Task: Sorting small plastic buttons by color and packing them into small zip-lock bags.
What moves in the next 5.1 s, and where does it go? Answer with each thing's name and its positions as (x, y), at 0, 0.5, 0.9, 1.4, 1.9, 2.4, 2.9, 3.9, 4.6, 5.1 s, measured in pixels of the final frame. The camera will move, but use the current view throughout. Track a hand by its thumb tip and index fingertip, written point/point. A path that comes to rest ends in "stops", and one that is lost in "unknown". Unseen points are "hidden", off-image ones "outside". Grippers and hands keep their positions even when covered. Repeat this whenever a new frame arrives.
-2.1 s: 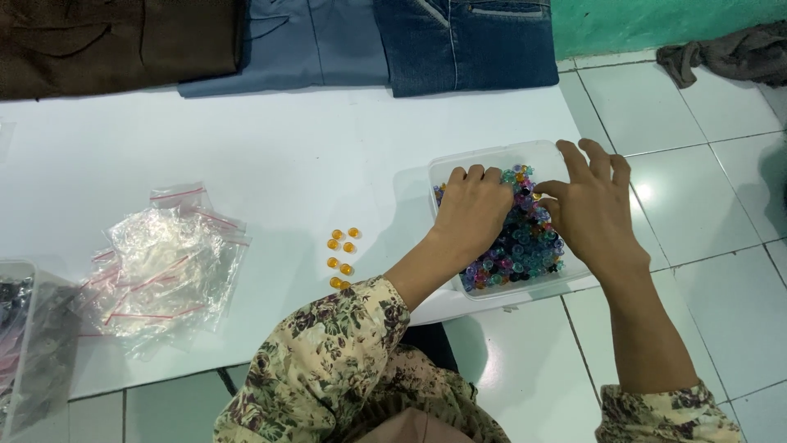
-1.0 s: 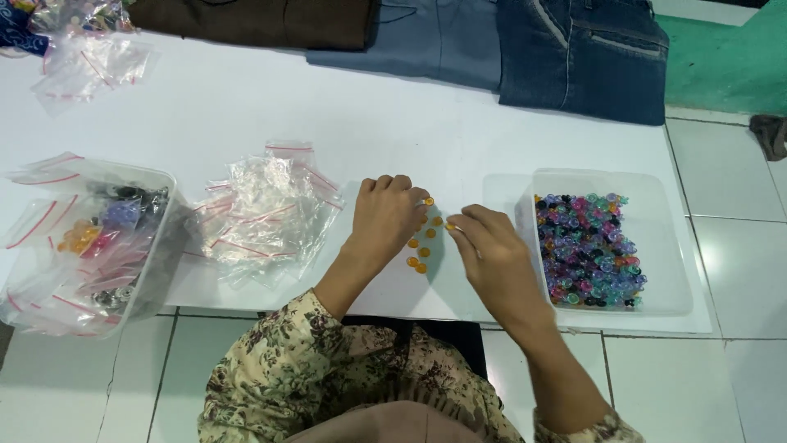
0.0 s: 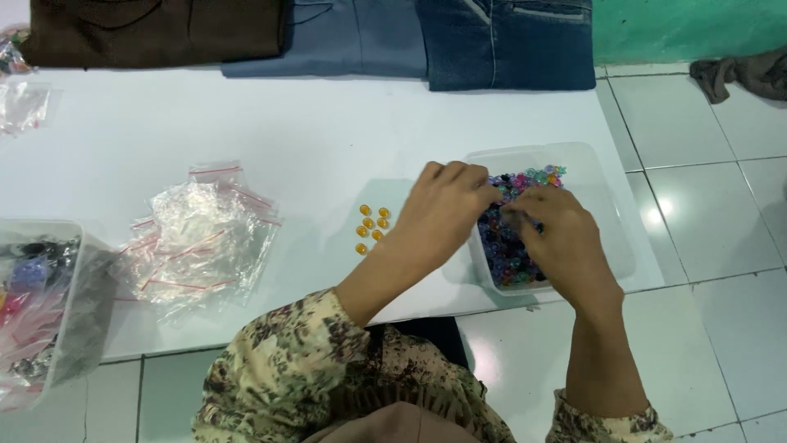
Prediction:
small zip-lock bag: hidden hidden hidden hidden hidden hidden hidden (196, 218) (326, 198) (357, 178)
orange button: hidden hidden hidden hidden (495, 185) (383, 238) hidden hidden (342, 285) (342, 285)
orange button: hidden hidden hidden hidden (517, 199) (513, 200) (378, 274) hidden (377, 276) (377, 276)
left hand: (473, 203)/(490, 198) (474, 193)/(482, 195) (476, 192)/(484, 192) (476, 190)/(484, 192) (492, 191)/(493, 180) (381, 241)/(379, 232) (351, 282)/(347, 270) (233, 316)/(225, 307) (337, 206)/(323, 171) (355, 175)/(351, 171)
right hand: (517, 217)/(508, 208) (510, 229)/(507, 220) (502, 231)/(506, 225) (526, 214)/(520, 210) (521, 201)/(521, 196) (524, 204)/(524, 194) (385, 279)/(382, 270) (215, 242)/(206, 232) (343, 189)/(333, 187) (368, 179)/(363, 166)

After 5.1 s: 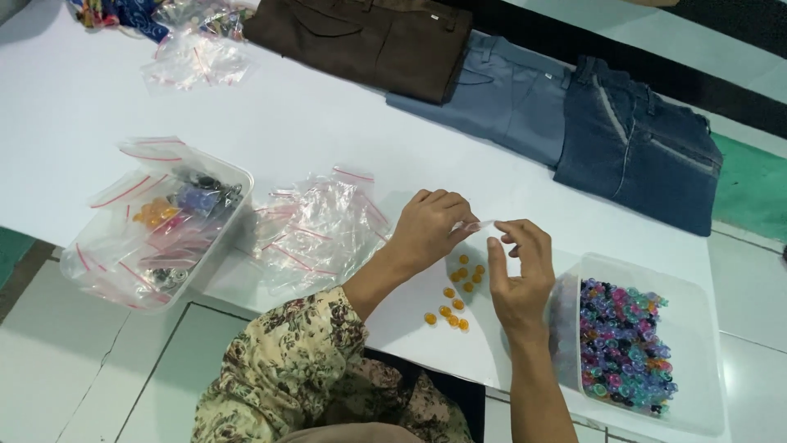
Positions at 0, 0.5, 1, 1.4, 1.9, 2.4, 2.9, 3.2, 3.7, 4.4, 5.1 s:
small zip-lock bag: (480, 231) (475, 233) (469, 238) (458, 250) (458, 250) (457, 248) (456, 229) (457, 220) (464, 230) (461, 237) (451, 212)
left hand: (472, 226)/(471, 221) (464, 233)/(464, 225) (478, 266)/(489, 218) (473, 270)/(480, 234) (468, 281)/(479, 247) (468, 273)/(473, 236) (473, 251)/(472, 213) (473, 245)/(468, 199) (476, 255)/(475, 208) (475, 260)/(477, 218) (470, 229)/(467, 195)
right hand: (495, 237)/(498, 225) (468, 249)/(482, 233) (479, 249)/(475, 248) (477, 253)/(468, 247) (469, 255)/(462, 255) (482, 254)/(469, 250) (503, 251)/(491, 227) (492, 261)/(486, 246) (466, 262)/(464, 261) (500, 240)/(500, 230) (468, 275)/(461, 266)

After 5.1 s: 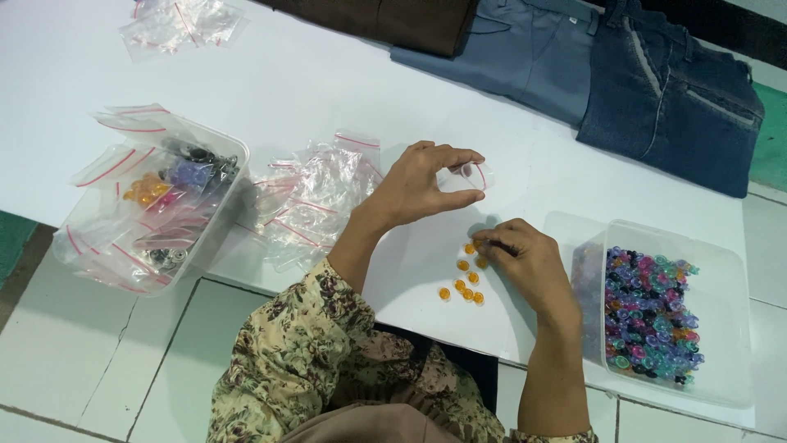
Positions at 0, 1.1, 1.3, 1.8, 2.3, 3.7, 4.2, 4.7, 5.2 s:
small zip-lock bag: (462, 178) (468, 163) (470, 165) (475, 202) (473, 190) (469, 183) (471, 187) (479, 219) (464, 161)
orange button: (470, 249) (470, 249) (471, 248) (515, 212) hidden hidden hidden hidden hidden
left hand: (483, 197)/(480, 159) (480, 188)/(481, 141) (480, 189)/(481, 142) (487, 226)/(489, 185) (488, 215)/(492, 173) (482, 207)/(484, 163) (484, 215)/(483, 169) (494, 247)/(501, 207) (481, 185)/(481, 140)
right hand: (481, 246)/(473, 237) (476, 252)/(476, 231) (473, 256)/(470, 242) (508, 217)/(517, 203) (510, 222)/(512, 214) (469, 270)/(468, 266) (461, 275)/(460, 268) (516, 221)/(518, 212) (461, 299)/(455, 267)

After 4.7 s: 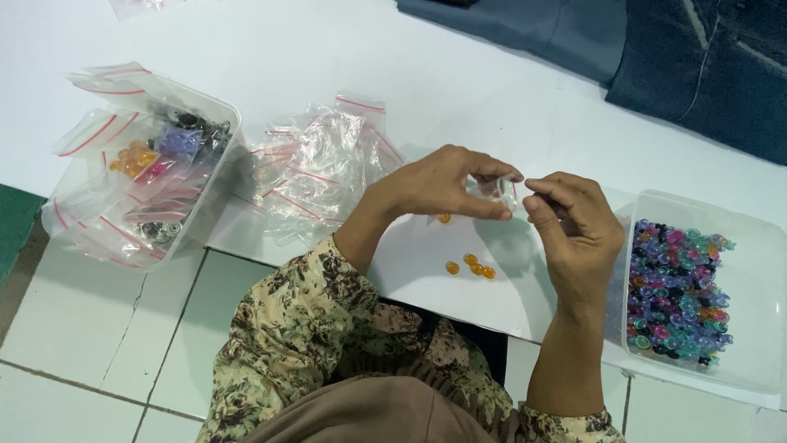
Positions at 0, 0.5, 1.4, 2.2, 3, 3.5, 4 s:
small zip-lock bag: (492, 191) (476, 126) (493, 182) (489, 164) (491, 180) (500, 156) (536, 171)
orange button: (453, 267) (453, 267) (541, 186) hidden hidden hidden hidden
orange button: (488, 272) (488, 272) (488, 272) (488, 272) (528, 185) hidden hidden
left hand: (507, 222)/(516, 178) (495, 153)/(496, 102) (507, 213)/(517, 163) (504, 184)/(516, 146) (506, 204)/(519, 166) (518, 178)/(513, 130) (514, 174)/(517, 146)
right hand: (533, 193)/(535, 183) (470, 276)/(464, 243) (538, 192)/(549, 178) (479, 288)/(473, 254) (529, 191)/(532, 172) (498, 197)/(531, 169) (519, 188)/(518, 178)

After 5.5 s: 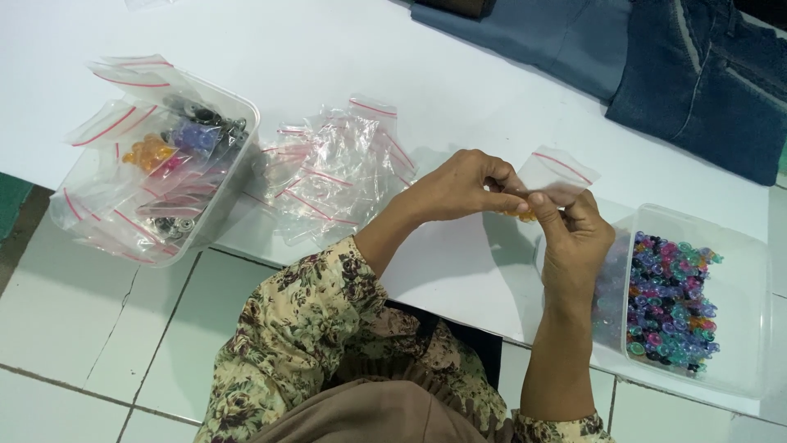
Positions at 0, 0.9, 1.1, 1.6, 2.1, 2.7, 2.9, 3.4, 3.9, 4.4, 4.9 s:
small zip-lock bag: (547, 185) (542, 196) (537, 194) (538, 184) (525, 184) (501, 186) (457, 183) (297, 88) (214, 125) stops
left hand: (526, 213)/(523, 206) (528, 205)/(520, 207) (530, 188)/(525, 190) (530, 181)/(527, 181) (530, 187)/(524, 182) (440, 181)/(448, 150) (259, 103)/(255, 71) (197, 127)/(201, 100) (180, 150)/(181, 119) (516, 266)/(535, 249) (624, 271)/(623, 281)
right hand: (534, 192)/(535, 195) (553, 189)/(553, 191) (546, 189)/(546, 194) (527, 192)/(531, 200) (545, 194)/(537, 195) (508, 197)/(502, 193) (466, 192)/(458, 184) (294, 94)/(292, 85) (281, 150)/(257, 123) (561, 346)/(547, 315) (692, 319)/(682, 298)

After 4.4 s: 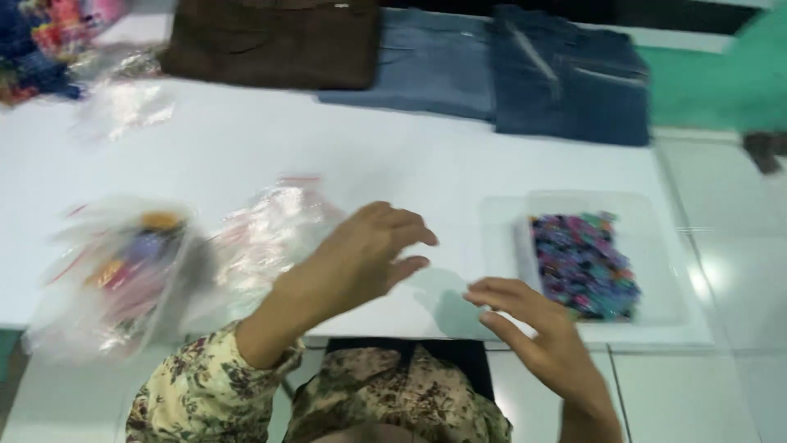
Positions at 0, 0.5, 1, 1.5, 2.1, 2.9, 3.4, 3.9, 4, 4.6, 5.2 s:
purple button: hidden hidden hidden hidden (435, 241) (407, 250) stops
purple button: hidden hidden hidden hidden (456, 260) (420, 248) stops
purple button: hidden hidden hidden hidden hidden hidden hidden (430, 257) (404, 269) (408, 268) (412, 268)
purple button: hidden hidden hidden hidden hidden hidden hidden (525, 273) (462, 288) (425, 271) (425, 271)
left hand: (425, 263)/(435, 244) (546, 242)/(547, 251) (539, 242)/(544, 244) (561, 242)/(565, 232) (433, 246)/(438, 236) (543, 255)/(552, 257) (537, 254)/(547, 252) (425, 266)/(422, 250) (409, 271)/(402, 260) (429, 273)/(425, 253) (541, 270)/(549, 271)
right hand: (483, 317)/(466, 295) (602, 263)/(591, 249) (577, 272)/(569, 266) (573, 258)/(563, 253) (460, 256)/(454, 257) (577, 257)/(572, 252) (569, 270)/(569, 271) (522, 278)/(526, 262) (466, 296)/(466, 279) (450, 294)/(445, 274) (565, 293)/(566, 290)

